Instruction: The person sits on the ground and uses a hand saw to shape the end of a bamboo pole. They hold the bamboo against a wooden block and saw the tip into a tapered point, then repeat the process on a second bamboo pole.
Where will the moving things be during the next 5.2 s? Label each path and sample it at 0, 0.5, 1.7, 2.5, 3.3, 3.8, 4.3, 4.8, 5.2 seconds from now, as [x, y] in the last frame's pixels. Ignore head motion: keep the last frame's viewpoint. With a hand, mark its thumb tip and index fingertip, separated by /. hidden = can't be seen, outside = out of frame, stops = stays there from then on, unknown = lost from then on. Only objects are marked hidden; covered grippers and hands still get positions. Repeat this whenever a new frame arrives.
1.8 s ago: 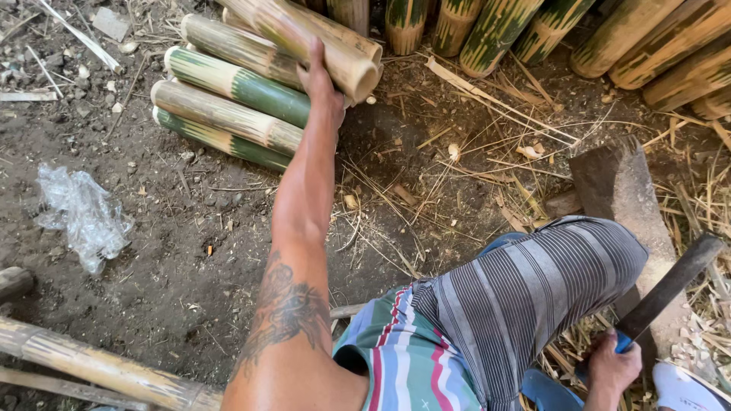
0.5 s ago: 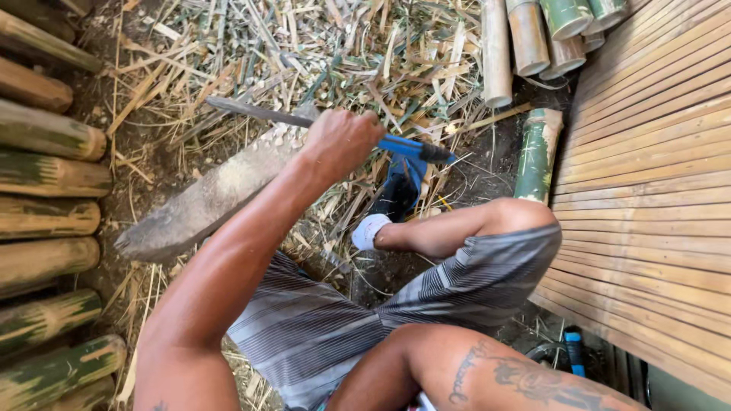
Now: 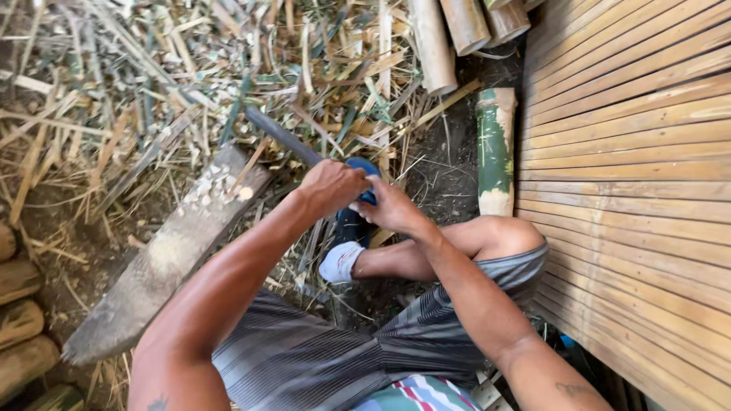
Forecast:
machete with blue handle: [311, 158] [345, 157] [281, 226] [197, 345] [262, 240] [125, 334] [164, 320] [222, 257] [241, 251]
tan bamboo tube with a node: [432, 41] [430, 27] outside outside outside outside outside outside outside
left hand: [355, 190]/[359, 187] [463, 83]/[434, 79] outside outside outside outside outside outside outside
right hand: [351, 207]/[361, 179] [356, 198]/[360, 199] [300, 252]/[307, 252] [228, 368]/[243, 345] [274, 255]/[293, 255] [217, 344]/[233, 329] [200, 349]/[213, 334] [247, 276]/[261, 276] [269, 272]/[281, 269]

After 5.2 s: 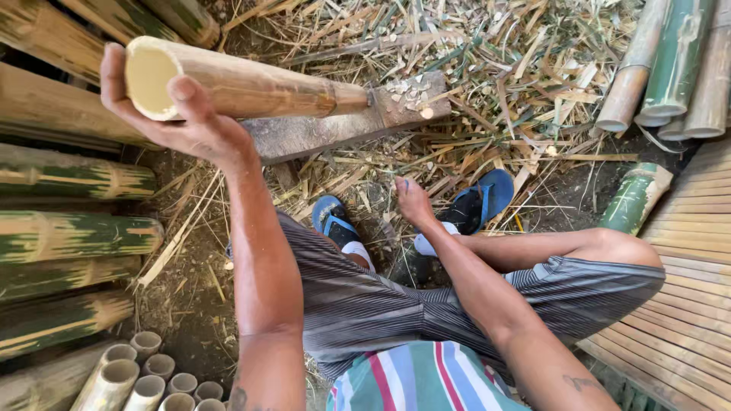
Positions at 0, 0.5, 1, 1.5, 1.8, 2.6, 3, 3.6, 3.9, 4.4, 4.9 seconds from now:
machete with blue handle: [388, 148] [301, 128] [390, 159] [345, 131] [361, 119] [318, 123] [332, 122] [360, 134] [393, 143] [369, 126] [374, 123]
left hand: [175, 86]/[105, 59] [199, 88]/[118, 54] [200, 76]/[97, 56] [230, 90]/[140, 32] [241, 90]/[157, 29] [239, 82]/[144, 44] [238, 80]/[147, 45] [230, 64]/[139, 57] [223, 69]/[131, 56] [220, 72]/[120, 62] [223, 65]/[124, 57]
right hand: [399, 178]/[400, 186] [363, 189]/[365, 190] [400, 189]/[401, 197] [377, 192]/[373, 193] [378, 165]/[375, 179] [371, 192]/[370, 193] [379, 192]/[379, 195] [369, 181]/[368, 186] [408, 176]/[403, 194] [383, 173]/[378, 182] [388, 173]/[390, 176]

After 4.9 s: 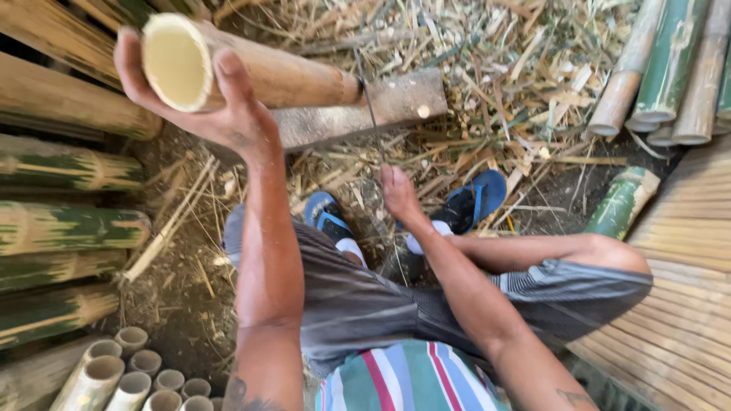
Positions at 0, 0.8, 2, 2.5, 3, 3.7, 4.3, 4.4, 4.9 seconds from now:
machete with blue handle: [373, 123] [383, 136] [385, 134] [365, 126] [390, 139] [383, 135] [334, 115] [361, 132] [387, 142]
tan bamboo tube with a node: [254, 75] [278, 89] [282, 80] [269, 83] [266, 79] [265, 92] [268, 91] [265, 90] [257, 96]
left hand: [228, 63]/[127, 52] [231, 64]/[157, 49] [241, 64]/[152, 37] [232, 72]/[161, 47] [208, 56]/[124, 34] [231, 81]/[147, 44] [247, 69]/[167, 34] [247, 69]/[169, 37] [229, 80]/[143, 57]
right hand: [387, 174]/[388, 176] [388, 171]/[383, 181] [396, 172]/[395, 185] [373, 170]/[373, 179] [400, 172]/[401, 185] [393, 181]/[392, 173] [370, 188]/[368, 196] [370, 174]/[370, 186] [395, 182]/[396, 189]

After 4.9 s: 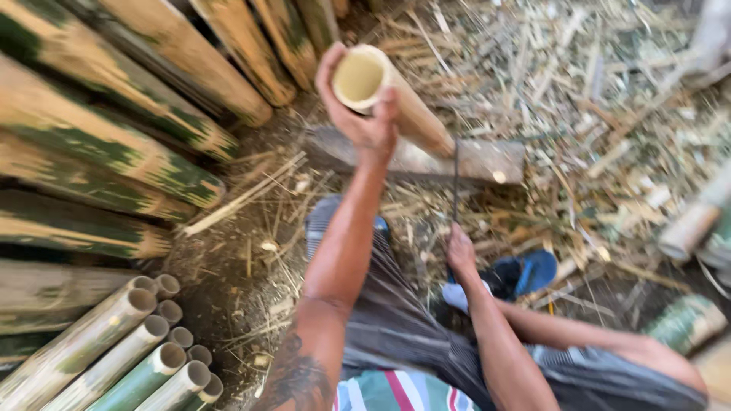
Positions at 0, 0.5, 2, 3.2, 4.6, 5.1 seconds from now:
machete with blue handle: [456, 188] [440, 170] [421, 170] [422, 171] [453, 190] [453, 184]
left hand: [392, 87]/[334, 54] [393, 83]/[339, 41] [391, 82]/[327, 42] [368, 94]/[312, 53] [373, 75]/[321, 42] [375, 71]/[326, 39]
right hand: [452, 225]/[449, 233] [439, 212]/[432, 223] [435, 221]/[425, 232] [434, 220]/[423, 234] [451, 222]/[444, 234] [452, 218]/[445, 222]

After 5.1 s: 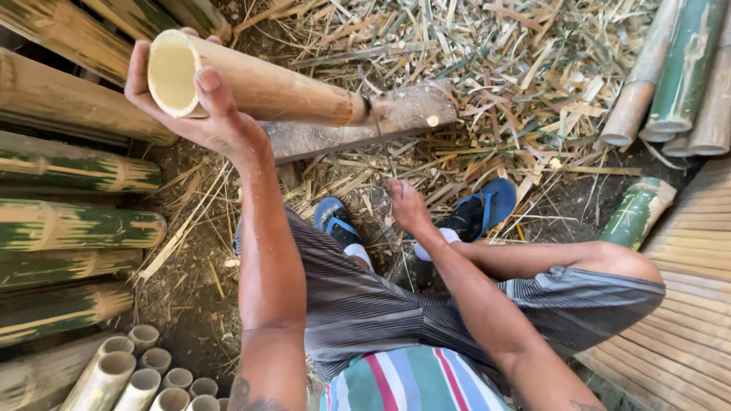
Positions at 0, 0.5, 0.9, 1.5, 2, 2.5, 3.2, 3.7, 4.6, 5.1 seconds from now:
machete with blue handle: [383, 146] [390, 155] [316, 145] [357, 152] [439, 147] [412, 156] [391, 164] [396, 146] [391, 106] [383, 116]
tan bamboo tube with a node: [260, 88] [268, 90] [269, 97] [265, 97] [252, 92] [240, 75] [254, 92] [301, 85] [316, 85] [324, 86]
left hand: [200, 74]/[134, 50] [213, 74]/[134, 62] [218, 84]/[139, 53] [207, 98]/[133, 44] [210, 85]/[152, 52] [262, 69]/[191, 59] [267, 79]/[208, 81] [274, 65]/[208, 58] unknown
right hand: [392, 183]/[388, 187] [398, 188]/[396, 198] [369, 208]/[370, 213] [380, 198]/[382, 209] [438, 174]/[428, 190] [407, 195]/[412, 199] [391, 205]/[396, 209] [403, 191]/[409, 190] [397, 140]/[404, 128] [397, 149]/[402, 147]

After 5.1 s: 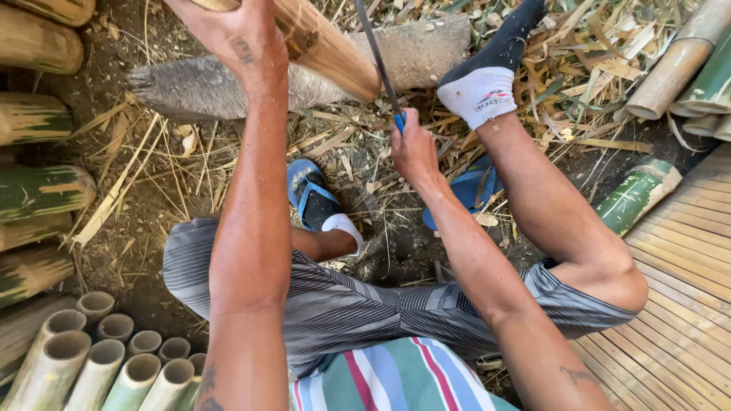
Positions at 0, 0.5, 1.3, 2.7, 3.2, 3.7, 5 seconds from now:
machete with blue handle: [382, 71] [386, 72] [378, 65] [397, 67] [384, 79] [385, 79] [389, 70]
tan bamboo tube with a node: [302, 32] [308, 42] [303, 38] [293, 46] [287, 46] [293, 50] [293, 49]
left hand: outside outside outside outside [218, 0]/outside outside outside
right hand: [396, 120]/[402, 115] [395, 119]/[403, 113] [389, 111]/[396, 103] [394, 118]/[404, 108] [392, 136]/[401, 129] [390, 126]/[398, 121] [391, 123]/[400, 115]

